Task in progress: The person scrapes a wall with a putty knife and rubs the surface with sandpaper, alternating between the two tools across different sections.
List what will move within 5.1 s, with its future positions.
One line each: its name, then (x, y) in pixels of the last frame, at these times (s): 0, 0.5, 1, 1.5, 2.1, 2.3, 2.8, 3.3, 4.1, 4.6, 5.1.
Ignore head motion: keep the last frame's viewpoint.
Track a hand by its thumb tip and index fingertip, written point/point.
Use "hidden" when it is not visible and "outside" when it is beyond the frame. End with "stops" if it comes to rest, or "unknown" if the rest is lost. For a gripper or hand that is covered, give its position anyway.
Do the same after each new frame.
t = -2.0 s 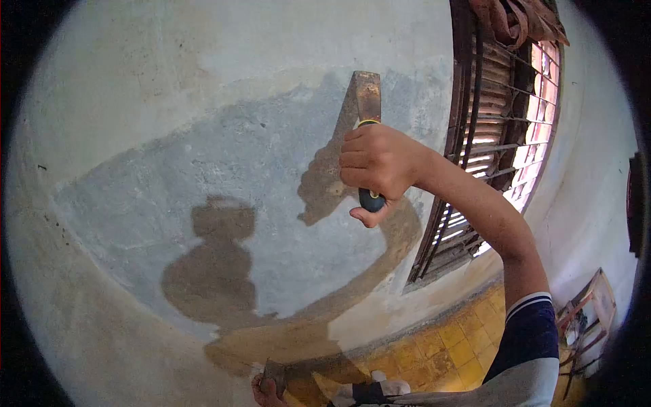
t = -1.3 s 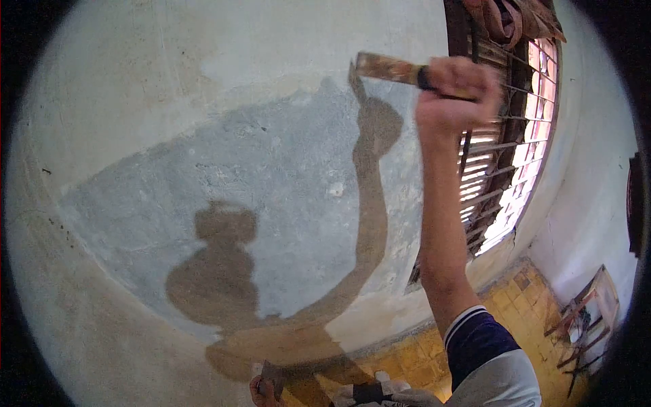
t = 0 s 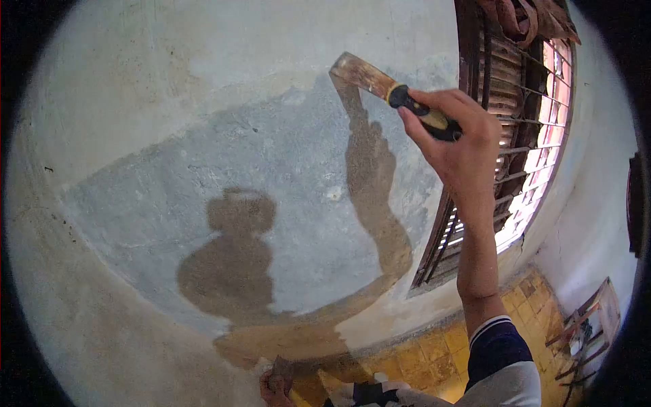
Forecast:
putty knife with black and yellow handle: (395, 95) (398, 90) (413, 101) (400, 95) (395, 97) (412, 98) (399, 95) (402, 103) (407, 99) (390, 94) (416, 102)
folded piece of sandpaper: (283, 372) (279, 374) (284, 367) (285, 371) (276, 374) (274, 372) (270, 373) (274, 373) (270, 374) (265, 377) (279, 372)
left hand: (266, 375)/(273, 374) (259, 376)/(264, 372) (267, 376)/(271, 371) (268, 377)/(272, 369) (261, 380)/(263, 371) (258, 381)/(260, 372) (261, 376)/(261, 367) (260, 374)/(258, 366) (258, 378)/(258, 370) (260, 381)/(261, 374) (269, 376)/(269, 369)
right hand: (412, 113)/(422, 95) (412, 106)/(422, 93) (423, 115)/(434, 101) (412, 111)/(423, 97) (405, 110)/(417, 96) (415, 113)/(429, 99) (408, 112)/(421, 98) (412, 118)/(425, 105) (407, 113)/(422, 101) (401, 112)/(416, 97) (420, 117)/(432, 100)

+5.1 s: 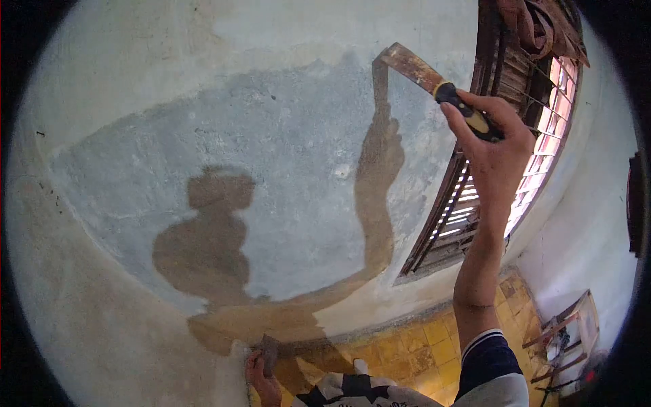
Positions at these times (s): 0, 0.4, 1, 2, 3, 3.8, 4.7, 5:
putty knife with black and yellow handle: (442, 92) (438, 87) (443, 80) (442, 85) (375, 291) (394, 323) (392, 291) (434, 216)
folded piece of sandpaper: (270, 354) (275, 354) (281, 350) (274, 353) (251, 341) (393, 66) (235, 236) hidden
left hand: (259, 359)/(259, 351) (249, 366)/(251, 358) (267, 357)/(273, 351) (254, 354)/(262, 347) (234, 345)/(240, 334) (415, 128)/(419, 80) (254, 247)/(220, 228) unknown
right hand: (445, 106)/(458, 92) (441, 100)/(454, 88) (443, 94)/(456, 83) (447, 97)/(459, 86) (380, 302)/(387, 291) (399, 331)/(402, 323) (406, 300)/(413, 287) (439, 253)/(464, 250)

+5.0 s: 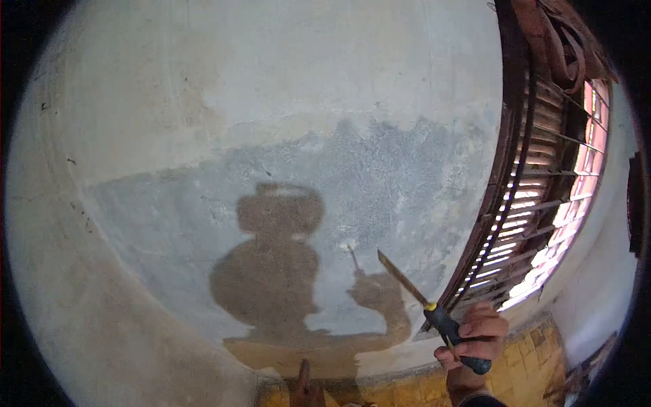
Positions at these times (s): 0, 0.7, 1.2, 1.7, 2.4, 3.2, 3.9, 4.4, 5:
putty knife with black and yellow handle: (430, 308) (379, 164) (369, 177) (376, 170) (369, 187) (369, 201) (380, 183) (389, 179) (413, 157)
right hand: (428, 347)/(454, 350) (322, 283)/(345, 245) (323, 296)/(340, 255) (324, 283)/(348, 243) (328, 301)/(342, 264) (316, 296)/(337, 258) (345, 298)/(351, 251) (358, 294)/(373, 242) (377, 280)/(394, 226)

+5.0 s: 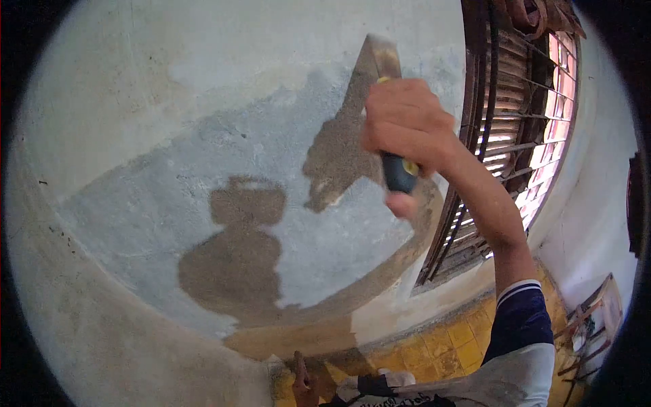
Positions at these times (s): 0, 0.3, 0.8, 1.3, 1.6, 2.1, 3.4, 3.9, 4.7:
putty knife with black and yellow handle: (390, 90) (372, 119) (385, 94) (378, 132) (387, 122) (384, 144) (351, 113) (367, 116) (361, 112)
right hand: (376, 214)/(381, 160) (378, 249)/(370, 186) (373, 217)/(374, 172) (388, 257)/(381, 198) (391, 243)/(387, 190) (388, 251)/(383, 193) (362, 251)/(351, 190) (367, 229)/(367, 196) (350, 241)/(352, 184)

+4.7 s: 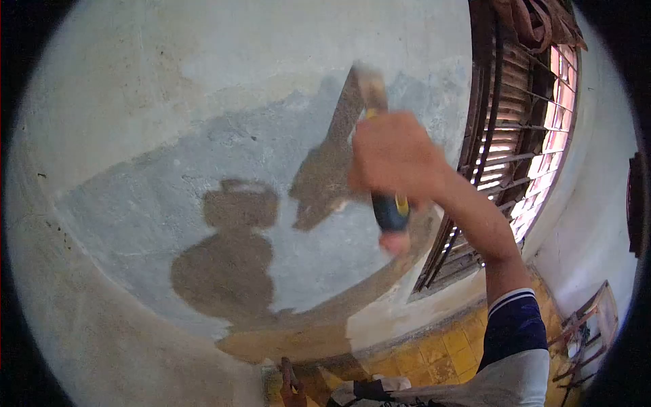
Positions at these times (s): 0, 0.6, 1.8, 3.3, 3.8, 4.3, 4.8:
putty knife with black and yellow handle: (377, 120) (384, 223) (423, 358) outside outside (345, 345) (408, 154)
folded piece of sandpaper: hidden hidden (353, 355) outside outside (263, 402) (270, 347)
right hand: (363, 246)/(366, 190) (345, 293)/(346, 252) (422, 369)/(426, 367) outside/(342, 406) outside (346, 362)/(353, 350) (409, 191)/(417, 154)

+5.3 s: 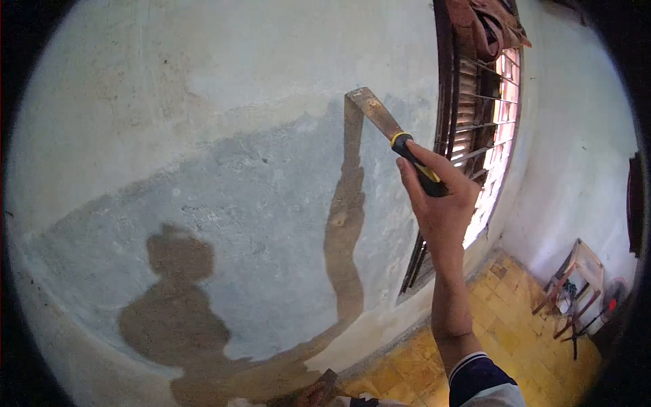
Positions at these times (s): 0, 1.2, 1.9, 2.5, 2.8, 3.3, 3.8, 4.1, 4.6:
putty knife with black and yellow handle: (400, 140) (393, 128) (401, 330) (405, 273) (406, 171) (392, 132) (383, 141) (396, 150) (385, 140)
folded piece of sandpaper: (325, 384) (302, 381) (252, 289) (269, 67) (284, 79) stops
left hand: (281, 366)/(282, 355) (264, 379)/(263, 370) (261, 317)/(260, 296) (270, 108)/(289, 72) (278, 118)/(296, 90) stops
right hand: (403, 163)/(413, 144) (395, 158)/(398, 132) (400, 344)/(408, 330) (408, 292)/(412, 276) (406, 195)/(414, 168) (398, 158)/(404, 133) (395, 159)/(401, 133) (396, 169)/(403, 144) (387, 164)/(396, 142)

